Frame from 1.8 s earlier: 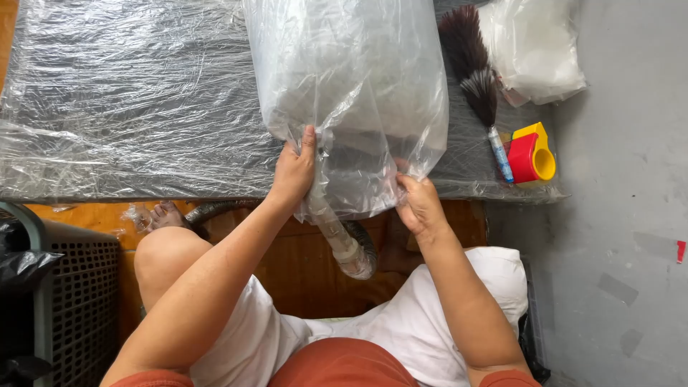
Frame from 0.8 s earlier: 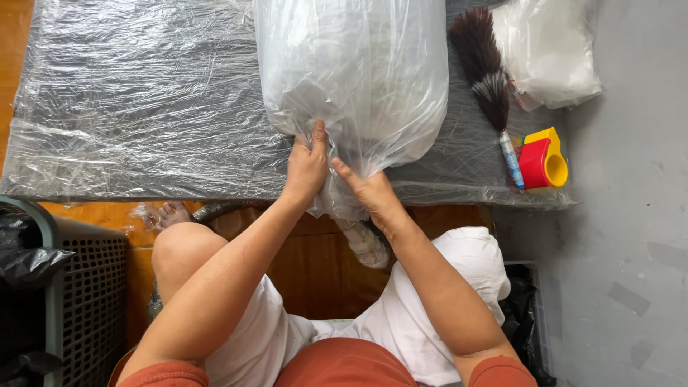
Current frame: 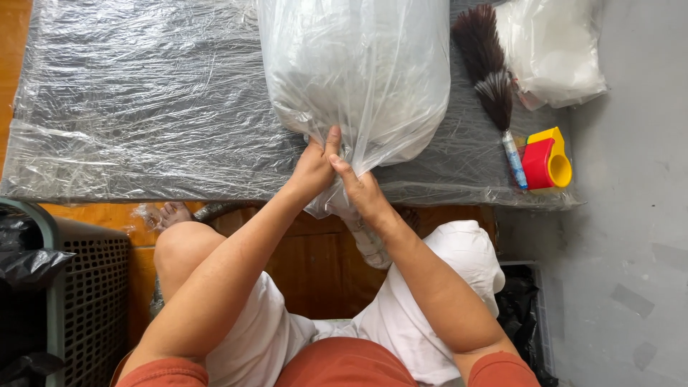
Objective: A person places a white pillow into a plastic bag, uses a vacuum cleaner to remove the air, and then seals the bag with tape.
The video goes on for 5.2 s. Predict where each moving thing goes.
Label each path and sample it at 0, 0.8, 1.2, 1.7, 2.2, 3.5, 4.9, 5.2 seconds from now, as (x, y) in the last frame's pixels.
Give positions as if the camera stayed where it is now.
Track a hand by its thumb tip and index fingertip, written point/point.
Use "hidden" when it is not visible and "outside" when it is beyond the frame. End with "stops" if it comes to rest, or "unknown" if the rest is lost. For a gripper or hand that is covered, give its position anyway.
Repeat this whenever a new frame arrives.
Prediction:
white pillow in clear plastic bag: (355, 73) (358, 65) (356, 65) (356, 65) (359, 44) (357, 35) (307, 111) (335, 105)
vacuum hose with taped nozzle: (368, 241) (373, 240) (373, 243) (379, 235) (373, 235) (366, 247) (371, 216) (369, 220)
left hand: (343, 123)/(338, 127) (353, 134)/(332, 158) (388, 163)/(342, 169) (361, 156)/(337, 149) (358, 164)/(336, 159) (359, 254)/(333, 211) outside outside
right hand: (319, 150)/(334, 153) (316, 175)/(330, 159) (314, 189)/(333, 173) (348, 193)/(362, 188) (345, 153)/(334, 161) (325, 147)/(333, 154) (333, 123)/(340, 124) (338, 127)/(341, 127)

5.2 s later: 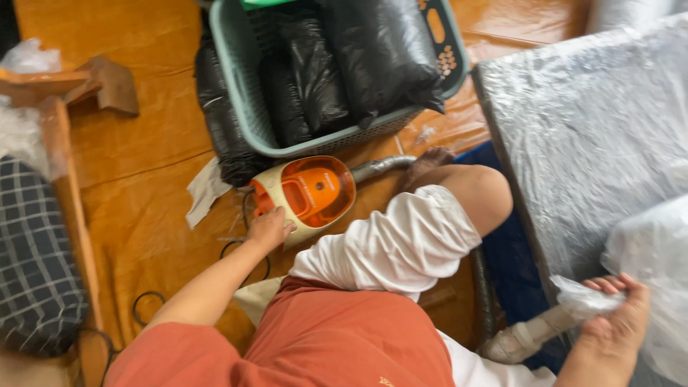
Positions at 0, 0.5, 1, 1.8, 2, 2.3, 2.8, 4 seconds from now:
white pillow in clear plastic bag: (656, 269) outside outside outside outside outside outside outside
vacuum hose with taped nozzle: (527, 335) (509, 358) (522, 370) (518, 351) (513, 348) (511, 352) stops
left hand: (293, 226)/(279, 218) (440, 121)/(427, 124) (672, 252)/(619, 214) (657, 249)/(612, 220) (657, 250)/(613, 220) (646, 251)/(609, 225) (634, 251)/(601, 221) (608, 193)/(596, 196)
right hand: (626, 277)/(630, 281) (573, 291)/(565, 303) (569, 296)/(561, 309) (557, 284)/(548, 296) (554, 283)/(544, 293) (549, 283)/(541, 296) (543, 284)/(533, 296) (540, 285)/(530, 296)

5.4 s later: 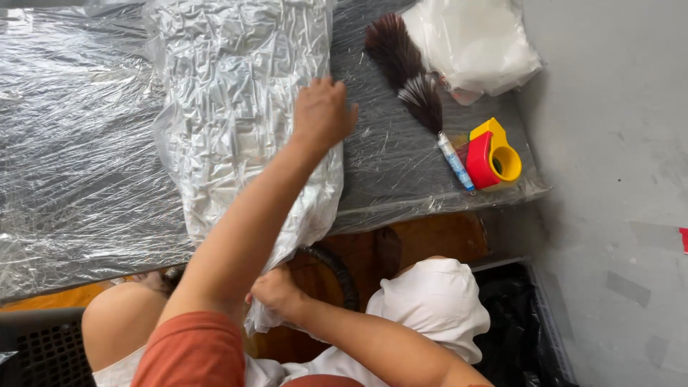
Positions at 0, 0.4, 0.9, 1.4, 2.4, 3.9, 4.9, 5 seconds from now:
white pillow in clear plastic bag: (249, 113) (237, 120) (226, 120) (237, 124) (224, 141) (221, 134) stops
vacuum hose with taped nozzle: (335, 271) (338, 272) (321, 270) (324, 272) (296, 337) stops
left hand: (351, 110)/(338, 100) (326, 117)/(320, 117) (324, 101)/(325, 98) (322, 86)/(322, 84) (233, 196)/(206, 153) stops
right hand: (252, 274)/(254, 281) (262, 268)/(264, 277) (329, 249)/(331, 257) (239, 274)/(242, 286) (225, 285)/(240, 304) (236, 283)/(238, 290) stops

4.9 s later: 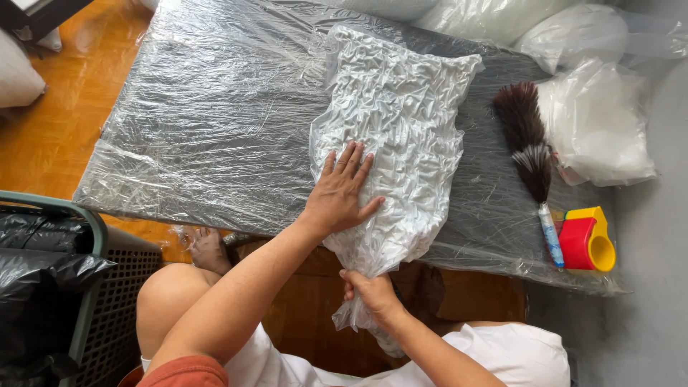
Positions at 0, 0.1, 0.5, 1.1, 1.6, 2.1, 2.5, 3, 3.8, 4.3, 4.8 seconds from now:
vacuum hose with taped nozzle: (387, 342) (388, 342) (389, 342) (392, 343) (392, 343) (391, 341) (380, 326) (381, 328) (392, 342) stops

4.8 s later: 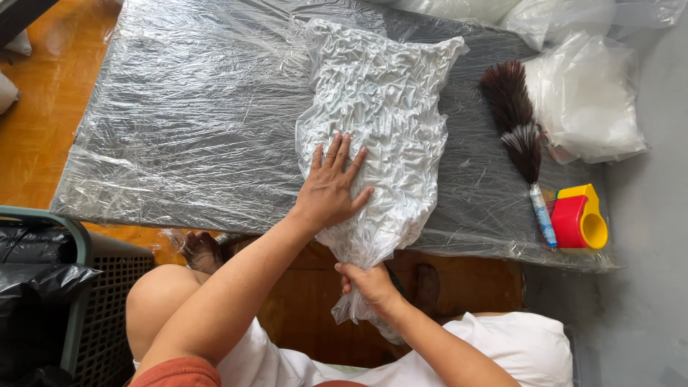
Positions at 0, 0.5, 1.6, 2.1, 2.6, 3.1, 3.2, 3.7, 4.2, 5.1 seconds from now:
vacuum hose with taped nozzle: (388, 331) (388, 332) (408, 295) (402, 296) (392, 340) stops
left hand: (371, 188)/(362, 147) (371, 188)/(362, 148) (434, 266)/(436, 212) (430, 271)/(424, 210) (409, 205)/(408, 233) (332, 169)/(304, 181) (342, 181)/(331, 192) stops
right hand: (342, 267)/(339, 269) (340, 267)/(339, 271) (346, 271)/(345, 273) (352, 269)/(354, 276) (343, 270)/(351, 282) (346, 263)/(357, 280) (344, 262)/(355, 280) (344, 264)/(355, 277) (344, 265)/(352, 275) (344, 264)/(351, 273)

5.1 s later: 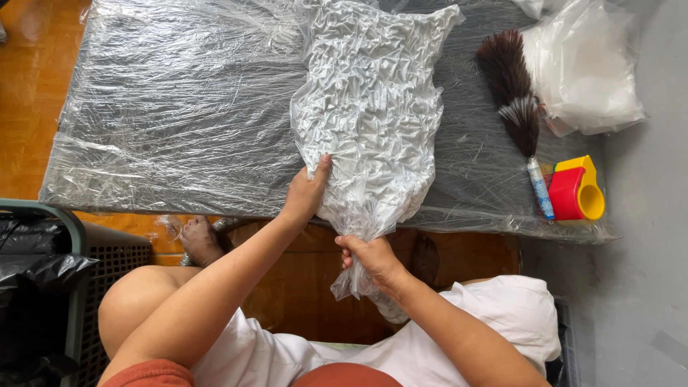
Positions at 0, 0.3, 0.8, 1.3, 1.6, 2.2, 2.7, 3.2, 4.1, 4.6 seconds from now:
white pillow in clear plastic bag: (370, 113) (370, 113) (369, 112) (369, 111) (370, 110) (368, 110) (369, 110) (368, 111) (390, 106) (426, 122)
vacuum hose with taped nozzle: (388, 307) (386, 307) (387, 308) (387, 308) (388, 307) (387, 308) (387, 306) (386, 306) (393, 301) (395, 322)
left hand: (333, 154)/(324, 172) (332, 155)/(323, 172) (332, 155)/(323, 172) (333, 154)/(323, 171) (333, 154)/(323, 171) (333, 155)/(324, 171) (333, 153)/(323, 170) (333, 154)/(321, 170) (318, 181)/(352, 204) (358, 279)/(390, 266)
right hand: (340, 239)/(347, 247) (339, 239)/(347, 249) (339, 239)/(346, 247) (338, 238)/(346, 248) (340, 238)/(347, 247) (339, 237)/(346, 246) (339, 237)/(346, 246) (338, 237)/(346, 246) (356, 212)/(366, 229) (365, 215)/(373, 227)

